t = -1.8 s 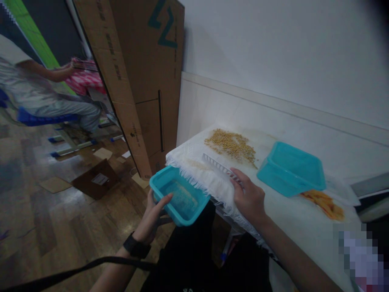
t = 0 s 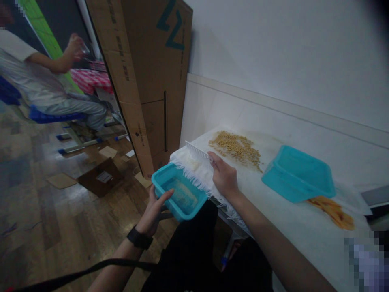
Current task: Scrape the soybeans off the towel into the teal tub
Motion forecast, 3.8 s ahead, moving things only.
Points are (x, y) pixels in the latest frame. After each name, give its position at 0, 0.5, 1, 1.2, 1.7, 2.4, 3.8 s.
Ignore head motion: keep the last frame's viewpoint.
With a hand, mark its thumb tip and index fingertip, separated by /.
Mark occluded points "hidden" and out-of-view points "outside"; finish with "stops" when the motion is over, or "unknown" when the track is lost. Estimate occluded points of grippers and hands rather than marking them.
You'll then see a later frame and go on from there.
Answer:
small teal plastic tub: (180, 191) (180, 191) (179, 191) (179, 191) (179, 192) (178, 191) (185, 199)
white slotted plastic scraper: (200, 155) (204, 155) (204, 169) (204, 162) (188, 176) (189, 175) (205, 181)
left hand: (174, 187)/(161, 180) (173, 188)/(162, 182) (173, 188)/(162, 181) (174, 188)/(161, 181) (174, 188)/(161, 180) (173, 188)/(161, 180) (179, 195)/(165, 187)
right hand: (214, 165)/(205, 155) (216, 163)/(214, 154) (217, 172)/(213, 169) (217, 170)/(212, 165) (207, 188)/(195, 181) (208, 185)/(196, 178) (229, 201)/(215, 186)

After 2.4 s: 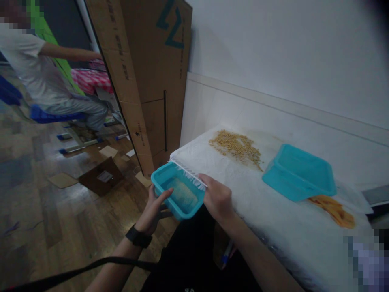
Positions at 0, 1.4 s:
small teal plastic tub: (178, 190) (184, 198)
white slotted plastic scraper: (189, 174) (204, 180)
left hand: (173, 187)/(161, 180) (179, 193)/(165, 186)
right hand: (208, 184)/(196, 177) (228, 199)/(214, 185)

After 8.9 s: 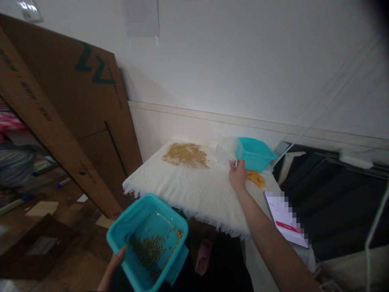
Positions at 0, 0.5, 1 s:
white slotted plastic scraper: (227, 157) (218, 159) (214, 159)
right hand: (232, 162)/(233, 162) (224, 165)/(222, 168) (220, 165)/(217, 167)

